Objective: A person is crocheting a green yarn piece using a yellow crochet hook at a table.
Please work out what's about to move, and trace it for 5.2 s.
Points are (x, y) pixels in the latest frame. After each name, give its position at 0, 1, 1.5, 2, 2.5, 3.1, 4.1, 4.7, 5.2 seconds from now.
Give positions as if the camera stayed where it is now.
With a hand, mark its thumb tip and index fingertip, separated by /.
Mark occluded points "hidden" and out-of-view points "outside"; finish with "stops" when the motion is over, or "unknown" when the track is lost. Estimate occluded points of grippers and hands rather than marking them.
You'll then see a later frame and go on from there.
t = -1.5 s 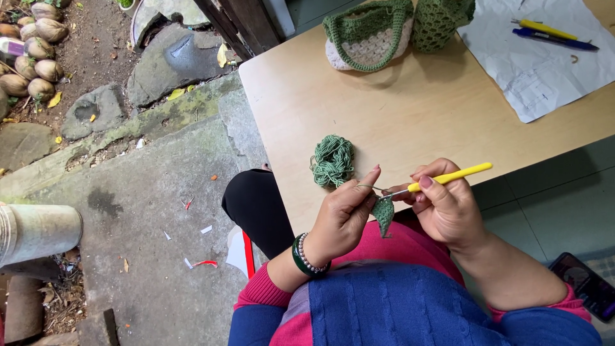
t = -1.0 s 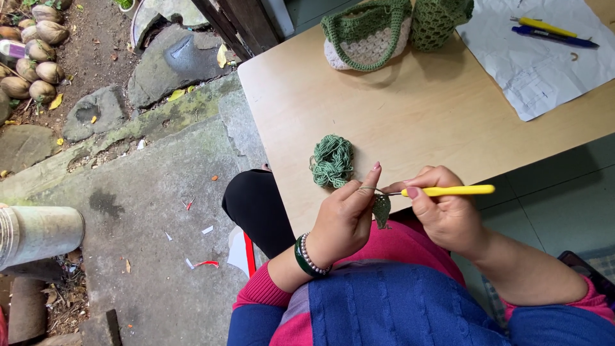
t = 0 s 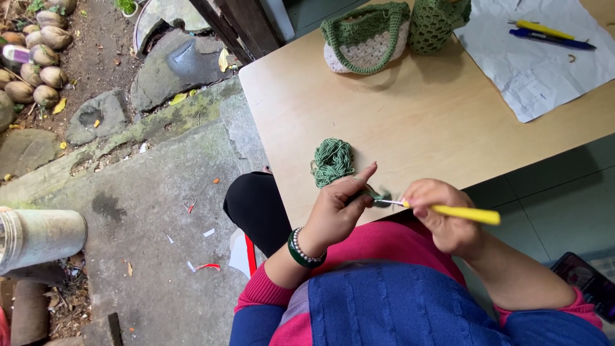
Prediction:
yellow crochet hook: (440, 210) (421, 191) (434, 212) (442, 223) (419, 183) (433, 182) (421, 231) (408, 185) (413, 190)
small green crochet piece: (375, 198) (378, 186) (375, 219) (366, 231) (385, 212) (380, 222) (376, 209) (379, 193) (375, 192)
left hand: (371, 198)/(375, 166) (374, 191)/(352, 154) (373, 216)/(371, 176) (373, 223)/(386, 184) (379, 210)/(386, 178) (369, 212)/(384, 180) (371, 201)/(382, 174) (377, 194)/(373, 162) (366, 186)/(351, 147)
right hand: (408, 208)/(408, 205) (405, 193)/(401, 182) (411, 216)/(408, 210) (418, 229)/(412, 227) (411, 181)/(407, 181) (413, 182)/(412, 183) (400, 229)/(394, 225) (406, 178)/(398, 177) (409, 191)/(403, 181)

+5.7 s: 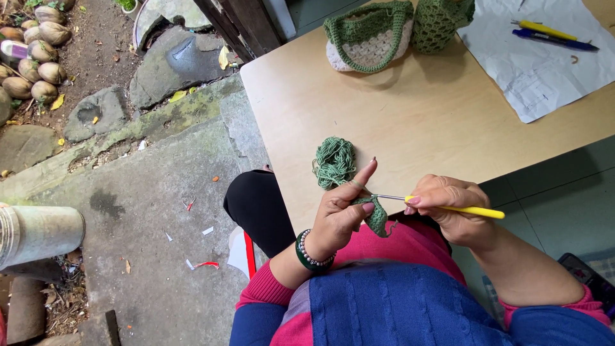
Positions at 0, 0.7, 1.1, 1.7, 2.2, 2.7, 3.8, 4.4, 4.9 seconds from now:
yellow crochet hook: (440, 206) (446, 214) (423, 190) (434, 200) (424, 195) (414, 195) (434, 200) (425, 200) (414, 179)
small green crochet piece: (375, 216) (386, 219) (385, 204) (389, 206) (385, 194) (377, 207) (368, 215) (390, 215) (385, 203)
left hand: (373, 205)/(372, 163) (383, 215)/(387, 172) (382, 205)/(365, 159) (383, 207)/(373, 190) (382, 192)/(353, 165) (371, 199)/(338, 154) (368, 202)/(356, 149) (386, 206)/(380, 156) (378, 194)/(374, 157)
right hand: (418, 212)/(412, 206) (422, 220)/(417, 217) (417, 190)/(410, 186) (425, 205)/(417, 202) (413, 191)/(408, 188) (407, 198)/(404, 191) (417, 208)/(413, 201) (406, 204)/(403, 199) (408, 175)/(406, 174)

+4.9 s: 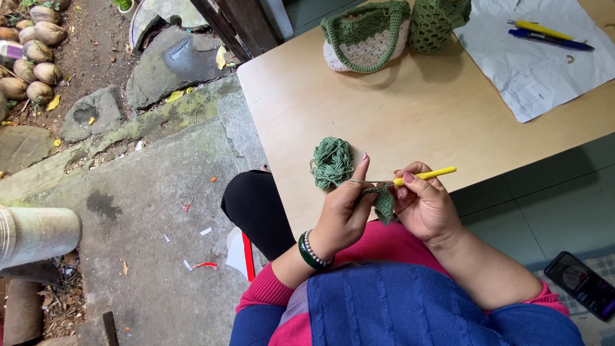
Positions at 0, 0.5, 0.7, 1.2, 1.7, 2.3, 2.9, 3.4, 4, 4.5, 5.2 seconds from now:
yellow crochet hook: (412, 179) (431, 185) (436, 190) (434, 194) (394, 223) (427, 228) (425, 187) (417, 190) (418, 162) (425, 159) (425, 155)
small green crochet piece: (383, 203) (380, 216) (379, 215) (379, 210) (375, 202) (376, 210) (385, 210) (381, 204) (386, 181) (385, 174) (387, 173)
left hand: (376, 194)/(372, 157) (365, 201)/(369, 162) (365, 202)/(370, 165) (365, 203)/(372, 164) (363, 196)/(355, 154) (364, 194)/(378, 163) (371, 197)/(379, 159) (382, 200)/(351, 145) (350, 181)/(344, 176) (331, 202)/(299, 171) (336, 203)/(317, 172)
right hand: (406, 175)/(404, 174) (415, 182)/(414, 184) (410, 188)/(411, 188) (411, 188)/(411, 190) (378, 208)/(377, 201) (405, 227)/(397, 220) (415, 185)/(411, 185) (406, 187)/(403, 185) (408, 160)/(406, 161) (419, 156)/(415, 155) (422, 152)/(417, 151)

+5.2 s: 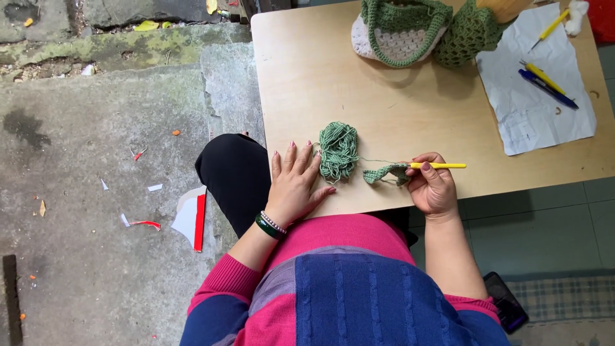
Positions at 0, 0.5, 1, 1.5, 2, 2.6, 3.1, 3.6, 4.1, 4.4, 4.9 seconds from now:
yellow crochet hook: (428, 165) (434, 165) (414, 177) (411, 181) (406, 186) (411, 187) (416, 185) (414, 183) (414, 180) (407, 180) (401, 181)
small green crochet piece: (386, 173) (395, 163) (381, 182) (385, 188) (383, 196) (381, 210) (389, 207) (390, 208) (397, 196) (391, 197) (381, 187)
left hand: (334, 192)/(321, 155) (326, 179)/(315, 152) (364, 178)/(366, 159) (372, 181)/(380, 173) (366, 193)/(375, 193) (370, 208)/(393, 186) (374, 178)/(377, 180) (358, 198)/(372, 206) (393, 194)/(395, 162) (387, 184)/(385, 148) (381, 167)/(382, 145)
right hand: (425, 162)/(420, 159) (433, 159)/(428, 156) (411, 172)/(406, 170) (405, 172)/(399, 172) (394, 181)/(390, 178) (395, 187)/(391, 184) (399, 188)/(398, 188) (401, 185)/(399, 186) (404, 174)/(400, 172) (402, 172)/(395, 170) (403, 176)/(393, 167)

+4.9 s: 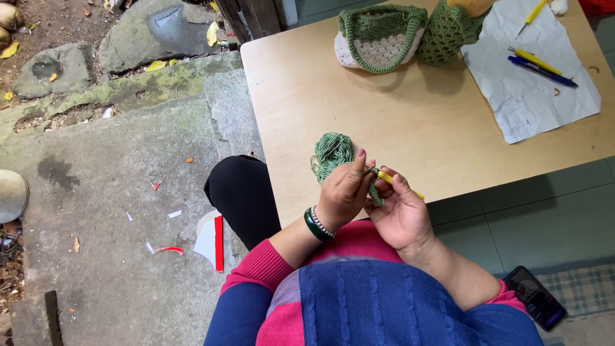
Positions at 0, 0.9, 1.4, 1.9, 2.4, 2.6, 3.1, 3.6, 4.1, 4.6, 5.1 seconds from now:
yellow crochet hook: (394, 182) (428, 220) (439, 213) (419, 185) (429, 194) (426, 184) (436, 196) (402, 222) (425, 229) (421, 186) (405, 185)
small green crochet piece: (374, 190) (369, 218) (368, 222) (383, 213) (373, 201) (373, 202) (371, 202) (372, 201) (369, 208) (383, 199) (385, 175)
left hand: (371, 170)/(365, 150) (375, 211)/(376, 171) (377, 218)/(387, 186) (388, 203)/(388, 180) (378, 196)/(368, 164) (376, 195)/(368, 163) (372, 194)/(367, 164) (374, 194)/(361, 161) (371, 198)/(373, 161) (383, 199)/(383, 164) (378, 175)/(374, 159)
right hand: (396, 176)/(385, 169) (415, 228)/(409, 218) (433, 215)/(418, 212) (413, 180)/(406, 184) (425, 185)/(418, 186) (422, 178)/(414, 178) (431, 188)/(422, 190) (388, 210)/(385, 199) (407, 231)/(399, 223) (420, 181)/(410, 181) (405, 181)/(394, 174)

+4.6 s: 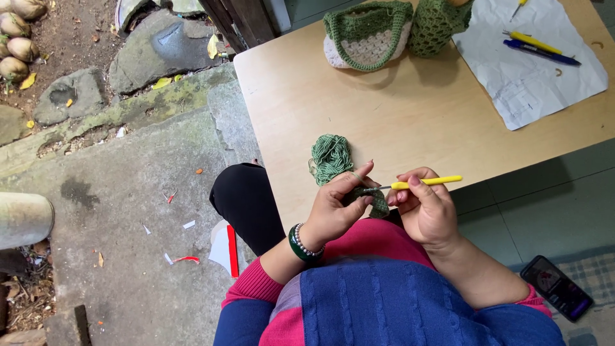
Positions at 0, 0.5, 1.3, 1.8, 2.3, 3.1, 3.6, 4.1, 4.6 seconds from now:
yellow crochet hook: (414, 184) (398, 184) (427, 214) (426, 206) (421, 183) (440, 193) (436, 199) (395, 226) (431, 233)
small green crochet piece: (375, 200) (372, 175) (366, 217) (375, 215) (376, 218) (375, 211) (375, 208) (368, 199) (374, 209)
left hand: (375, 200)/(371, 164) (367, 176)/(359, 161) (367, 212)/(368, 175) (380, 214)/(384, 181) (369, 201)/(374, 176) (368, 201)/(377, 174) (369, 201)/(377, 175) (369, 199)/(367, 166) (373, 206)/(377, 173)
right hand: (412, 178)/(403, 179) (398, 179)/(387, 173) (413, 218)/(407, 211) (419, 206)/(406, 206) (417, 179)/(413, 182) (425, 186)/(419, 191) (417, 190)/(411, 192) (380, 217)/(377, 213) (412, 235)/(404, 228)

